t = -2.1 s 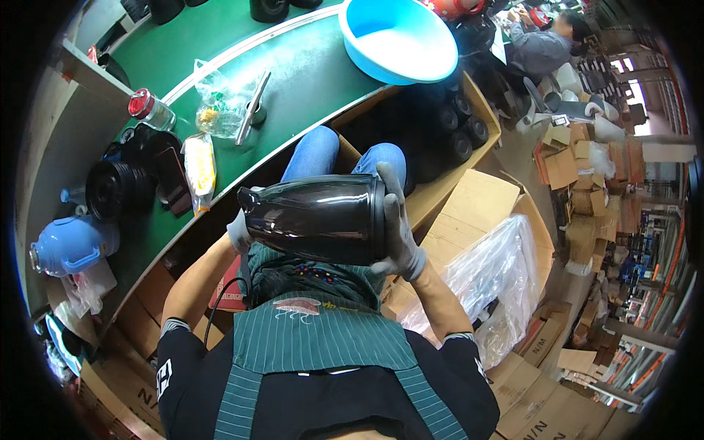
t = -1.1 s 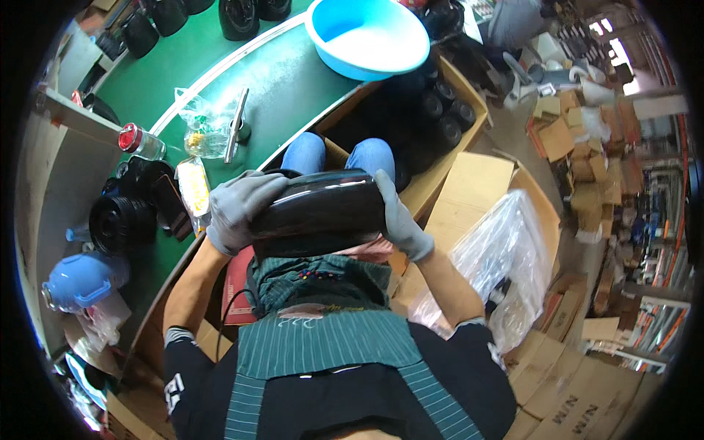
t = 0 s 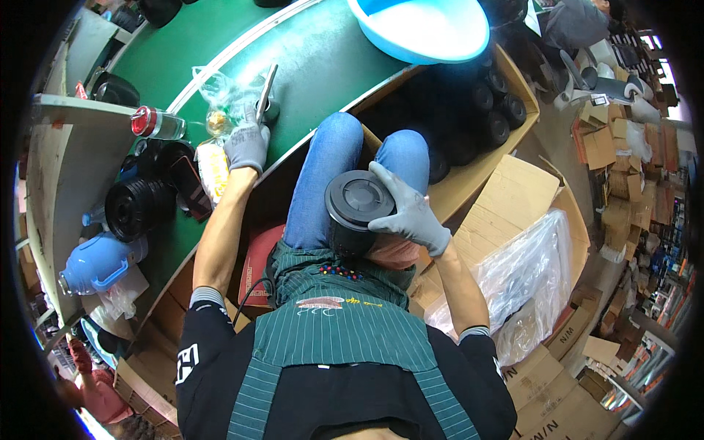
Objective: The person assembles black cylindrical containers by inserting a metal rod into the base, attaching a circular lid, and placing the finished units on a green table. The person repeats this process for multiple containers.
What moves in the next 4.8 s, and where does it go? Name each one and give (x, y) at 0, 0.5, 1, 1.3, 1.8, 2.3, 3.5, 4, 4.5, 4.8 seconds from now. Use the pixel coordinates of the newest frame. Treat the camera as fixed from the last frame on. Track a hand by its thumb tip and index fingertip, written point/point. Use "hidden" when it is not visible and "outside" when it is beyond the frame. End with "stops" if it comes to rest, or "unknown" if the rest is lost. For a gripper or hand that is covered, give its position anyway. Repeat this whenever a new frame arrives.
glossy black thermos jug: (354, 225) (349, 244) (349, 244) (349, 244) (349, 244) (349, 244) (329, 192) (378, 192) (368, 207) (339, 204)
metal T-handle wrench: (265, 101) (374, 190) (372, 200) (354, 231) (377, 217) (364, 196) (297, 97) stops
black and silver jug lid: hidden hidden hidden hidden hidden hidden hidden hidden (515, 261) (390, 226)
round black base cap: (361, 198) (363, 219) (365, 222) (352, 240) (353, 230) (345, 231) hidden hidden hidden hidden
left hand: (266, 130)/(249, 107) (338, 209)/(355, 172) (372, 232)/(350, 195) (308, 190)/(317, 169) (424, 177)/(432, 177) (363, 101)/(378, 137) (278, 174)/(281, 166) (359, 194)/(339, 183) (361, 225)/(345, 207) (347, 244)/(335, 225)
right hand: (368, 229)/(372, 164) (458, 164)/(411, 138) (358, 138)/(331, 134) (414, 215)/(398, 230) (333, 308)/(361, 297) (364, 277)/(384, 216) (542, 286)/(547, 278) (473, 297)/(484, 303) (482, 263)/(520, 259) (373, 241)/(410, 223)

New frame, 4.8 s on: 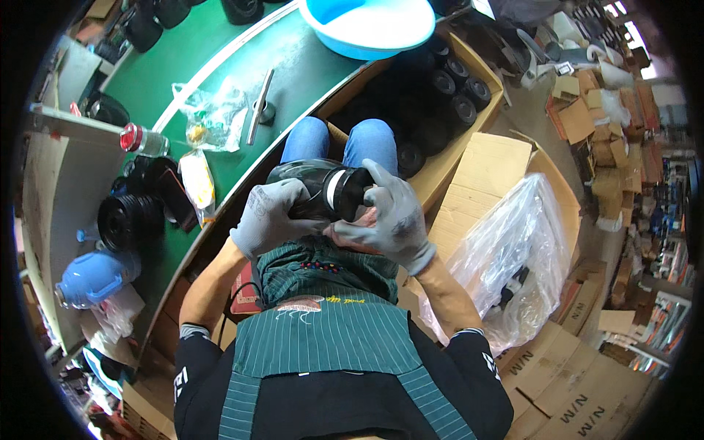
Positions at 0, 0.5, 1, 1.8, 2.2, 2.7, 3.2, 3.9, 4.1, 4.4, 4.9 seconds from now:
glossy black thermos jug: (306, 189) (291, 164) (295, 133) (186, 25) (211, 19) stops
glossy black thermos jug: (107, 109) (107, 109) (107, 109) (107, 109) (107, 109) (124, 83) (287, 87) (318, 186) (279, 196) (284, 195) (291, 203)
black and silver jug lid: (350, 191) (349, 186) (368, 174) (177, 5) outside stops
left hand: (319, 226)/(303, 206) (321, 215)/(318, 188) (330, 184)/(327, 180) (186, 19)/(182, 30) (197, 21)/(190, 24) (121, 83)/(123, 73) (263, 140)/(283, 120) (267, 178)/(266, 143) (266, 189)/(262, 158) (278, 197)/(274, 170) (291, 212)/(288, 190)
right hand: (343, 218)/(372, 190) (356, 211)/(368, 184) (362, 166)/(359, 171) (391, 168)/(376, 190) (397, 174)/(371, 189) (362, 163)/(341, 177) (309, 143)/(298, 112) (365, 260)/(371, 232) (413, 170)/(396, 162) (382, 165)/(400, 158) (372, 146)/(391, 137)

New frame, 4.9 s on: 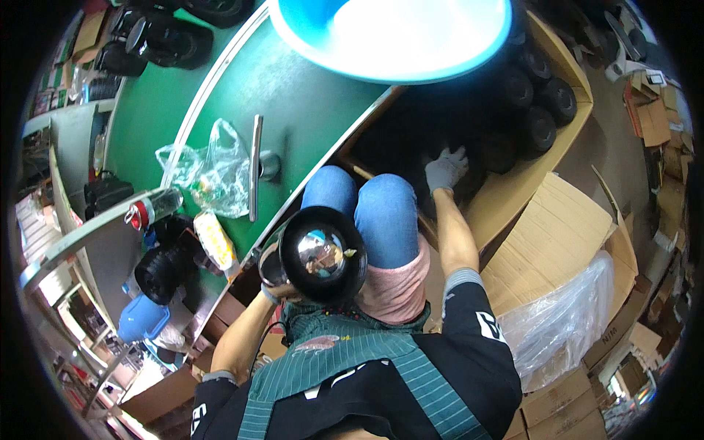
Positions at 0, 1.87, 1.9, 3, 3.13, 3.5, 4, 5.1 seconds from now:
glossy black thermos jug: (317, 256) (297, 320) (302, 313) (318, 320) (320, 318) (319, 312) (309, 335) (292, 320)
round black base cap: (459, 178) hidden hidden (346, 377) (352, 370) (366, 365) (401, 336) (345, 378)
left hand: (314, 272)/(312, 243) (260, 283)/(256, 261) (261, 278)/(263, 258) (329, 312)/(348, 283) (329, 316)/(351, 288) (282, 230)/(316, 235) (277, 295)/(266, 272) (248, 231)/(277, 214)
right hand: (424, 155)/(449, 143) (359, 334)/(348, 312) (362, 335)/(351, 317) (351, 404)/(335, 388) (355, 400)/(341, 385) (354, 388)/(354, 370) (397, 376)/(403, 286) (335, 373)/(339, 385)

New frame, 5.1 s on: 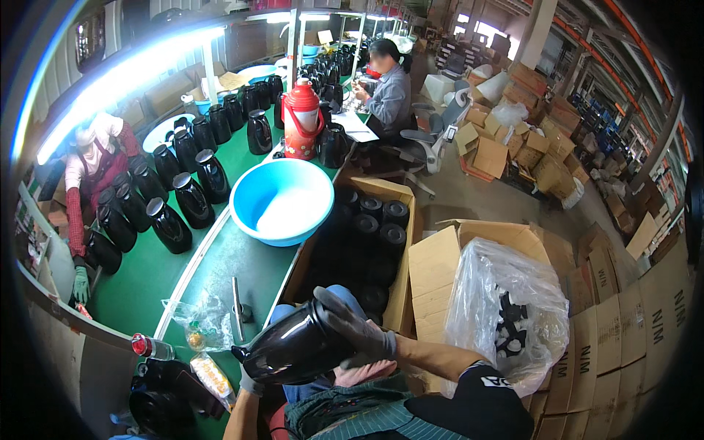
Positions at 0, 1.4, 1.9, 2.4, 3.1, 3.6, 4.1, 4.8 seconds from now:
glossy black thermos jug: (293, 345) (315, 370) (331, 364) (373, 335) (332, 358) (335, 351) (331, 371) (341, 386)
metal T-handle wrench: (239, 310) (239, 310) (239, 310) (239, 310) (239, 310) (239, 310) (241, 306) (308, 336)
round black base cap: (330, 323) (343, 344) (370, 331) (365, 332) (353, 334) (349, 316) (311, 348) (323, 359)
left hand: (245, 348)/(261, 340) (260, 364)/(273, 358) (293, 371)/(281, 351) (327, 367)/(301, 321) (266, 337)/(295, 340) (291, 357)/(304, 349) (252, 317)/(234, 308) (337, 365)/(299, 321)
right hand: (331, 352)/(322, 303) (368, 384)/(333, 320) (362, 322)/(348, 319) (362, 320)/(354, 313) (372, 363)/(342, 317) (354, 323)/(333, 298) (312, 351)/(295, 318) (300, 313)/(285, 318)

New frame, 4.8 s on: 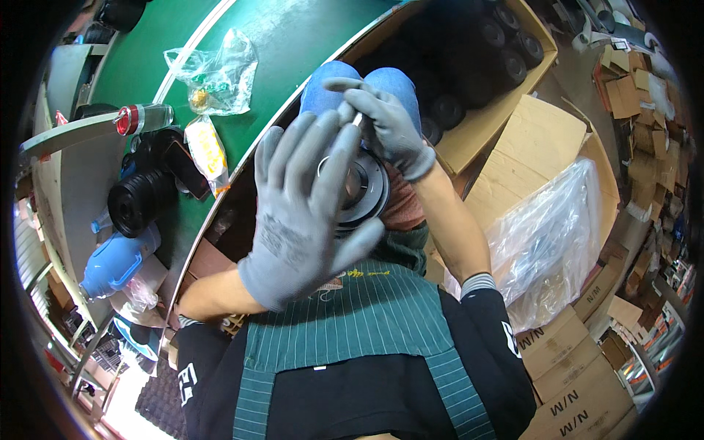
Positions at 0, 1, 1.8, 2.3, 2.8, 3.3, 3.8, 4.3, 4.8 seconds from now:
glossy black thermos jug: (352, 203) (352, 203) (352, 203) (352, 203) (352, 203) (336, 191) (323, 146) (280, 122) (310, 133)
metal T-handle wrench: (350, 159) (336, 172) (339, 180) (377, 190) (371, 123) (279, 40) (287, 40) stops
round black base cap: (354, 189) (364, 200) (339, 201) (343, 193) (340, 187) (341, 172) hidden hidden hidden
left hand: (373, 221)/(347, 125) (390, 230)/(379, 165) (330, 125)/(359, 127) (441, 150)/(449, 170) (354, 75)/(347, 79) (280, 51)/(263, 53) (294, 172)/(277, 141) (266, 122)/(266, 113) (312, 164)/(288, 169)
right hand: (352, 94)/(325, 93) (298, 113)/(274, 120) (380, 265)/(402, 251) (323, 279)/(310, 262) (507, 162)/(465, 119) (334, 226)/(374, 143) (403, 179)/(413, 150) (523, 235)/(518, 240) (568, 248)/(566, 244)

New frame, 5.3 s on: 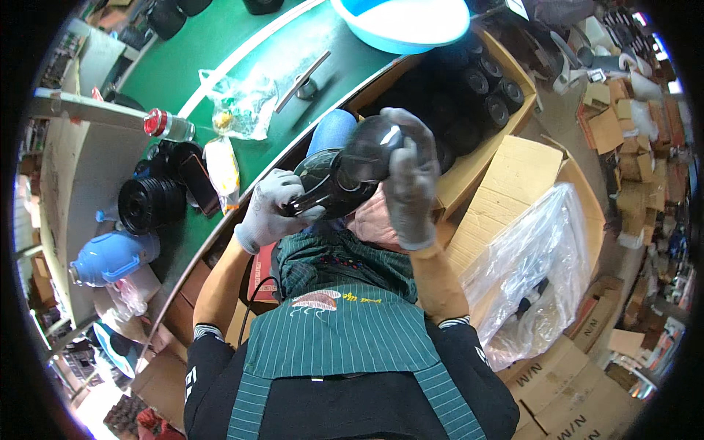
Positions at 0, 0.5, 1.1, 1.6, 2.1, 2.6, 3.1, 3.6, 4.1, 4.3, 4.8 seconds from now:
glossy black thermos jug: (328, 187) (333, 181) (323, 190) (355, 170) (338, 136) (227, 37) (227, 8) stops
glossy black thermos jug: (127, 102) (127, 102) (127, 102) (127, 102) (127, 102) (127, 102) (127, 102) (127, 99) (215, 38) (322, 115) (379, 180)
black and silver jug lid: (372, 148) (355, 166) (339, 191) (415, 200) (408, 176) (241, 5) outside stops
left hand: (319, 215)/(297, 206) (319, 211)/(299, 202) (305, 225)/(288, 211) (355, 226)/(354, 219) (354, 196)/(351, 200) (239, 52)/(228, 58) (223, 19)/(210, 23) (129, 93)/(128, 95) (190, 84)/(196, 69) (270, 143)/(289, 122) (326, 171)/(345, 144)
right hand: (391, 155)/(389, 117) (370, 201)/(386, 146) (365, 224)/(354, 159) (435, 195)/(420, 240) (402, 182)/(410, 162) (392, 151)/(373, 163) (418, 156)/(393, 164) (408, 150)/(383, 161) (298, 87)/(272, 32) (353, 165)/(351, 127) (409, 205)/(412, 186)

